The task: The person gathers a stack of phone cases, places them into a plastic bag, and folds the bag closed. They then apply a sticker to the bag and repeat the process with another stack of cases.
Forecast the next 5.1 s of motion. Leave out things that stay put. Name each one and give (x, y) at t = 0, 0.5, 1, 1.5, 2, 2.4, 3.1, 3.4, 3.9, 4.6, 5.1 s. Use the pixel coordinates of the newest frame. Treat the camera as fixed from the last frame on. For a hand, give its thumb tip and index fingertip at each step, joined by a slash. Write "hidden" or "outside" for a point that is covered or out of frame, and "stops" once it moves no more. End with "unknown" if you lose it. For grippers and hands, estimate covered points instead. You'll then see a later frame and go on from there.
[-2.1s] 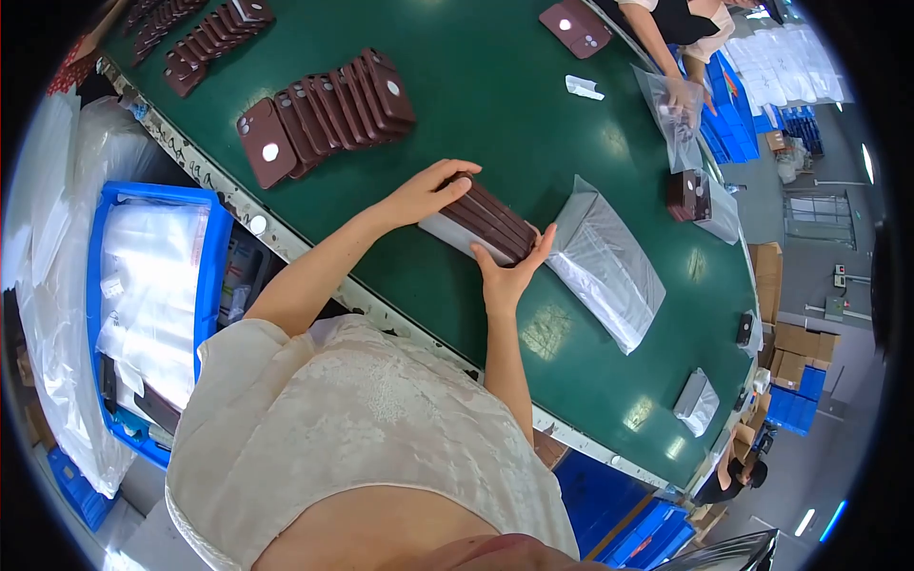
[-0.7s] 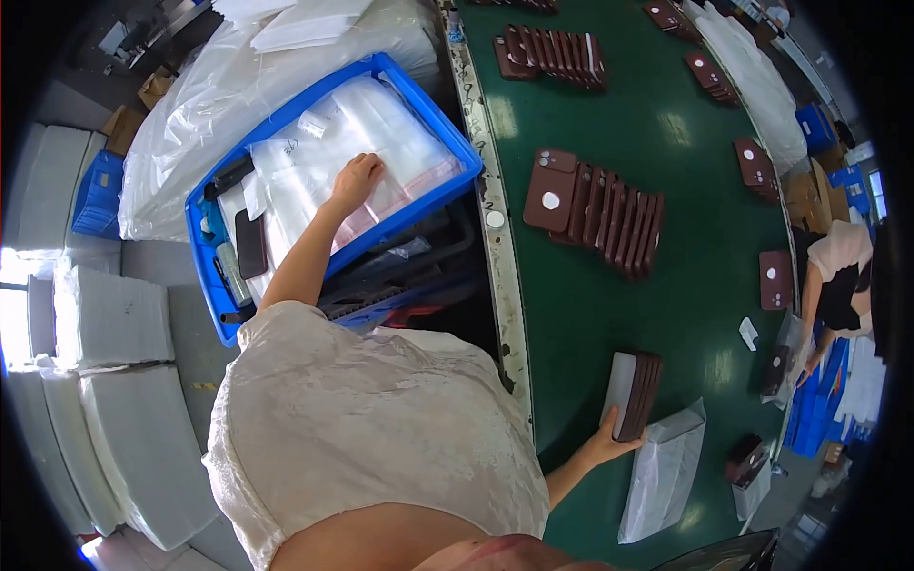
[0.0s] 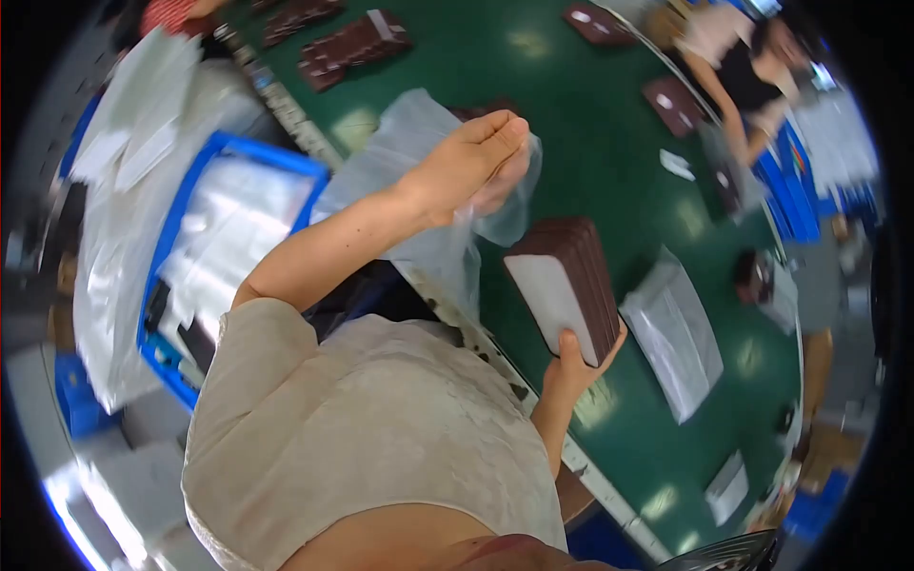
small stack of maroon phone cases: (566, 288) (632, 272) (619, 246) (624, 231) (618, 222) (597, 201) stops
clear plastic bag: (428, 193) (619, 248) (603, 233) (558, 250) (554, 240) (550, 219) stops
stack of maroon phone cases: (483, 117) (483, 117) (483, 117) (483, 117) (483, 117) (483, 117) (465, 137) (466, 139) (502, 150) (447, 107) (454, 118)
left hand: (521, 123)/(513, 153) (637, 322)/(643, 302) (554, 232)/(550, 238) (487, 227)/(487, 239) (563, 237)/(569, 213) (483, 211)/(494, 183) (435, 156)/(421, 146) (447, 146)/(438, 141) (467, 135)/(468, 136) (433, 128)/(414, 100) (440, 148)/(419, 106)
right hand: (562, 332)/(608, 310) (578, 290)/(615, 288) (575, 251)/(612, 266) (586, 252)/(627, 269) (575, 248)/(619, 264) (619, 329)/(629, 328) (467, 144)/(516, 119) (458, 147)/(492, 124) (547, 136)/(557, 142) (451, 134)/(490, 115) (452, 155)/(496, 135)

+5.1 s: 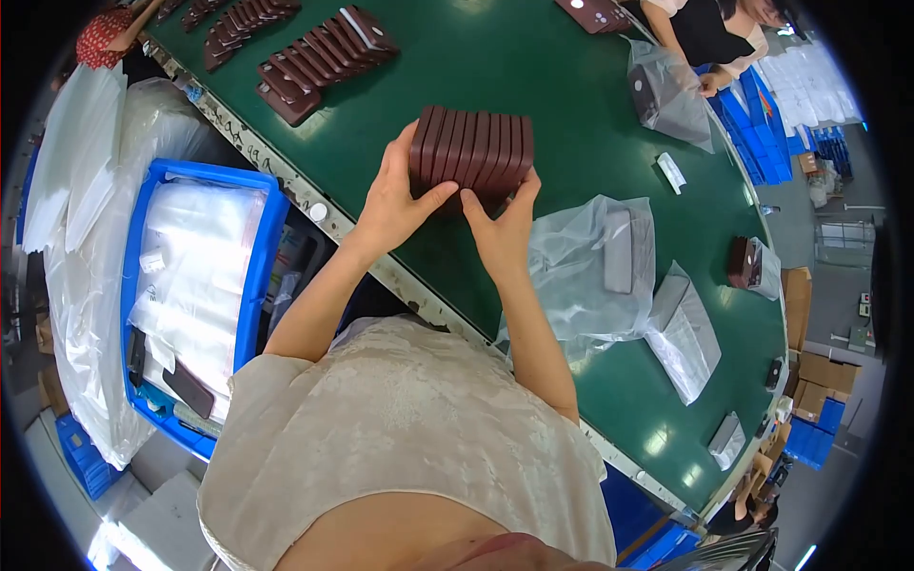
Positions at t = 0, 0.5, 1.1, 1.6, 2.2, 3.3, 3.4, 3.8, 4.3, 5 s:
clear plastic bag: (586, 274) (586, 274) (586, 274) (586, 274) (586, 274) (624, 276) (588, 223) (495, 175) (507, 169) (437, 97)
stack of maroon phone cases: (473, 153) (454, 183) (472, 176) (469, 216) (625, 348) (592, 239) (555, 185) (514, 152) (502, 140) (491, 100)
left hand: (450, 183)/(415, 125) (448, 191)/(408, 152) (452, 214)/(421, 156) (456, 196)/(423, 191) (566, 298)/(565, 283) (584, 271)/(576, 275) (538, 238)/(525, 238) (464, 150)/(464, 138) (458, 151)/(454, 117) (304, 118)/(289, 98)
right hand: (465, 190)/(511, 156) (462, 189)/(501, 166) (488, 180)/(514, 171) (461, 191)/(507, 164) (634, 383)/(663, 312) (561, 217)/(615, 195) (519, 169)/(583, 148) (483, 150)/(537, 123) (531, 188)/(566, 175) (411, 111)/(412, 101)

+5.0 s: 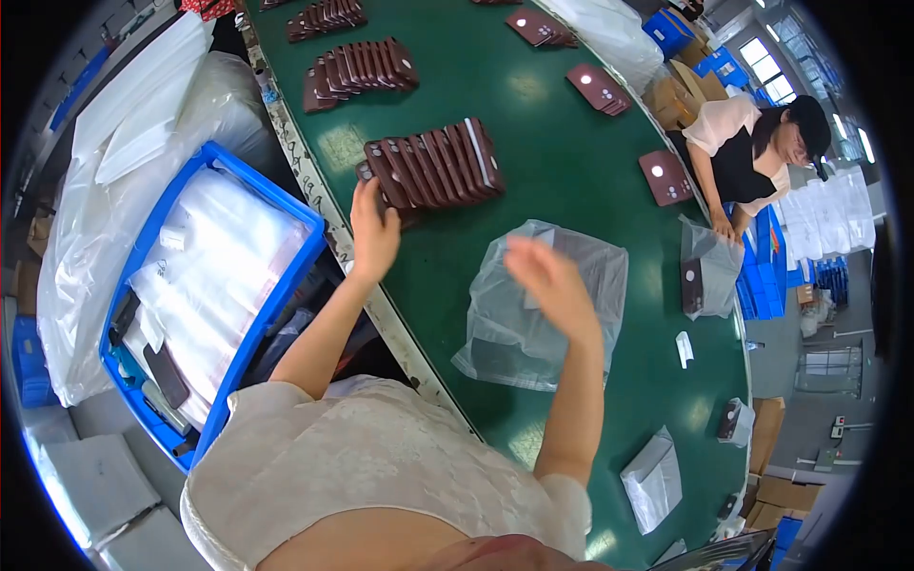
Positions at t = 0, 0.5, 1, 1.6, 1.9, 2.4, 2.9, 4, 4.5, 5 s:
clear plastic bag: (543, 307) (543, 307) (543, 307) (543, 307) (543, 307) (543, 307) (543, 307) (543, 307) (604, 379) (628, 392)
stack of maroon phone cases: (431, 168) (468, 166) (483, 153) (463, 207) (476, 191) (465, 221) (460, 231) (478, 273) (561, 459) (545, 392)
left hand: (393, 206)/(386, 179) (449, 147)/(427, 152) (457, 159)/(437, 128) (445, 176)/(422, 184) (459, 193)/(433, 168) (471, 202)/(431, 168) (468, 209)/(435, 185) (443, 256)/(446, 235) (534, 393)/(547, 383) (531, 352)/(530, 349)
right hand: (512, 263)/(510, 247) (492, 143)/(501, 142) (486, 169)/(515, 156) (476, 197)/(497, 194) (482, 211)/(517, 187) (479, 216)/(506, 199) (472, 219)/(501, 209) (470, 301)/(529, 259) (564, 488)/(601, 436) (548, 419)/(590, 374)

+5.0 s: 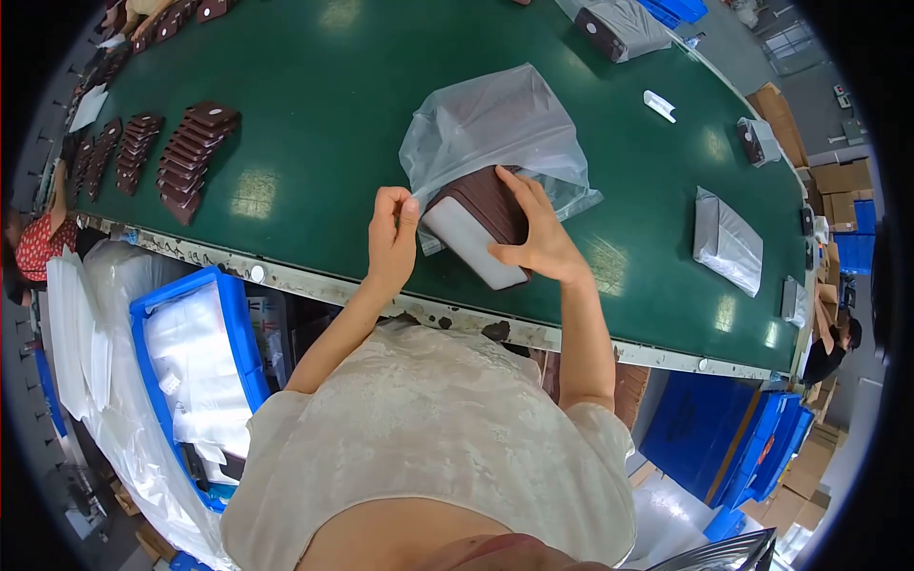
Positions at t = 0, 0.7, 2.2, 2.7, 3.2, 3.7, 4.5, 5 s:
small stack of maroon phone cases: (540, 103) (540, 103) (540, 103) (540, 103) (540, 103) (540, 103) (518, 90) (455, 83)
clear plastic bag: (497, 150) (497, 160) (465, 151) (476, 157) (467, 154) (437, 152) (425, 99) (425, 151)
stack of maroon phone cases: (486, 121) (486, 121) (486, 121) (486, 121) (486, 121) (486, 121) (441, 92) (408, 104)
stack of maroon phone cases: (481, 226) (481, 208) (411, 164) (421, 163) (401, 149) (401, 149) (323, 104) (343, 133)
left hand: (415, 204)/(412, 203) (456, 240)/(454, 235) (392, 97)/(390, 86) (409, 114)/(395, 90) (398, 235)/(394, 235) (326, 196)/(323, 184) (259, 104)/(281, 89) (326, 179)/(334, 164)
right hand: (494, 250)/(501, 171) (459, 241)/(493, 169) (421, 230)/(491, 172) (416, 231)/(482, 175) (421, 227)/(402, 209) (498, 166)/(503, 142) (554, 64)/(550, 62) (438, 224)/(439, 219)

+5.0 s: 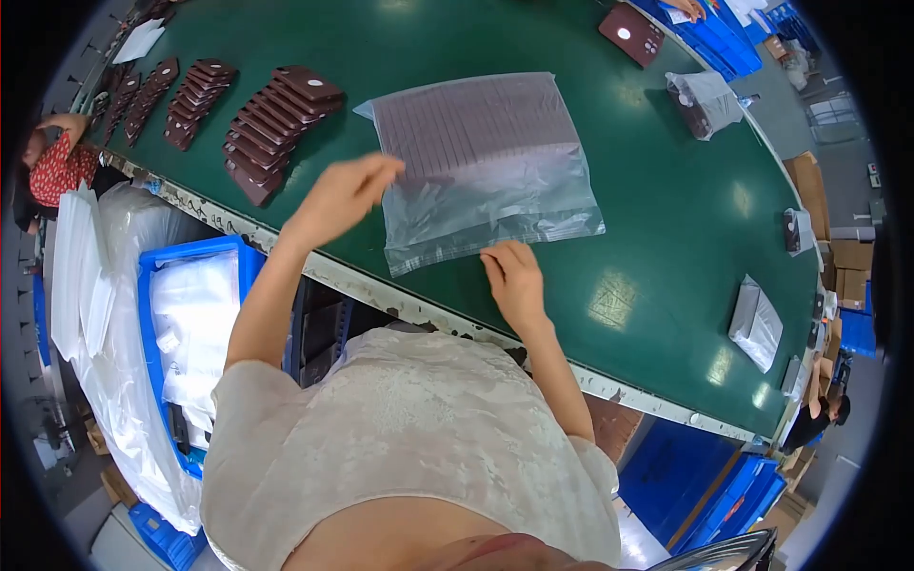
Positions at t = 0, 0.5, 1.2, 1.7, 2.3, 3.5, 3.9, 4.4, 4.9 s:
clear plastic bag: (483, 168) (492, 161) (500, 164) (504, 167) (500, 175) (488, 161) (484, 128) (481, 107) (481, 109)
stack of maroon phone cases: (421, 136) (434, 138) (440, 138) (439, 123) (439, 123) (439, 123) (439, 123) (434, 104) (427, 107)
left hand: (394, 181)/(404, 166) (462, 89)/(445, 91) (473, 92)/(452, 93) (506, 166)/(528, 129) (493, 200)/(522, 183) (416, 183)/(459, 175) (373, 178)/(382, 180) (389, 100)/(386, 110) (395, 114)/(390, 112)
right hand: (495, 252)/(498, 248) (481, 177)/(487, 184) (482, 178)/(486, 193) (507, 208)/(508, 213) (542, 252)/(548, 248) (581, 217)/(570, 209) (614, 164)/(607, 168) (579, 127)/(577, 131) (545, 37)/(549, 28)

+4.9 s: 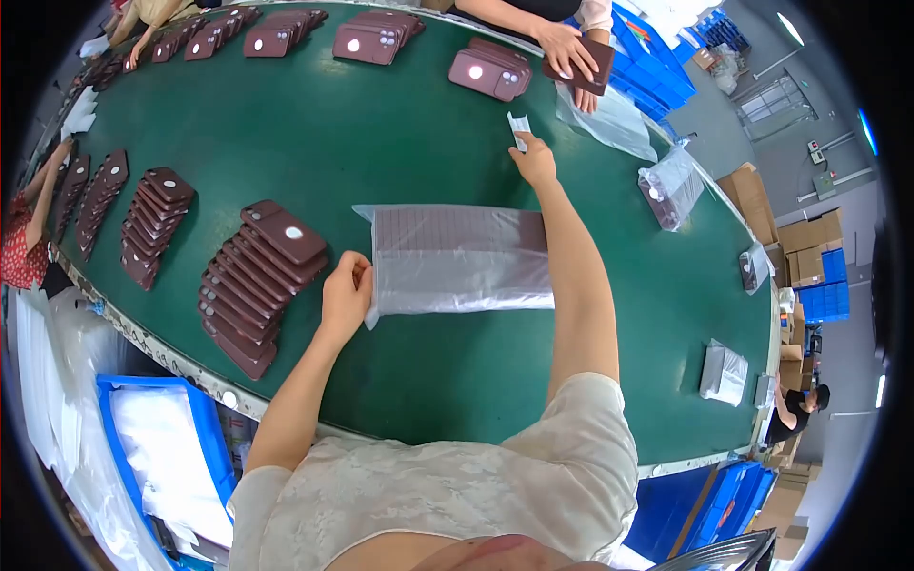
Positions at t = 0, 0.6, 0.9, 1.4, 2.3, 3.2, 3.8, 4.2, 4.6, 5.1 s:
stack of maroon phone cases: (260, 285) (260, 285) (260, 285) (260, 285) (260, 285) (267, 272) (266, 258) (283, 291) (281, 296) (272, 300)
white sticker sheet: (520, 131) (396, 183) (374, 232) (385, 264) (331, 116) (301, 118) stops
small sticker: hidden hidden hidden (385, 238) (430, 331) hidden hidden hidden hidden hidden
left hand: (368, 270)/(363, 267) (384, 228)/(377, 201) (364, 242)/(363, 226) (372, 245)/(376, 234) (308, 159)/(315, 140) (227, 303)/(226, 281) (251, 302)/(220, 273) (259, 306)/(241, 299) (257, 323)/(244, 302) (236, 315)/(267, 306)
right hand: (511, 149)/(515, 138) (399, 211)/(394, 194) (378, 238)/(374, 223) (391, 246)/(388, 241) (438, 332)/(443, 332) (267, 251)/(282, 219) (266, 299)/(287, 261) (277, 294)/(300, 276) (293, 300)/(306, 283) (266, 328)/(280, 278)

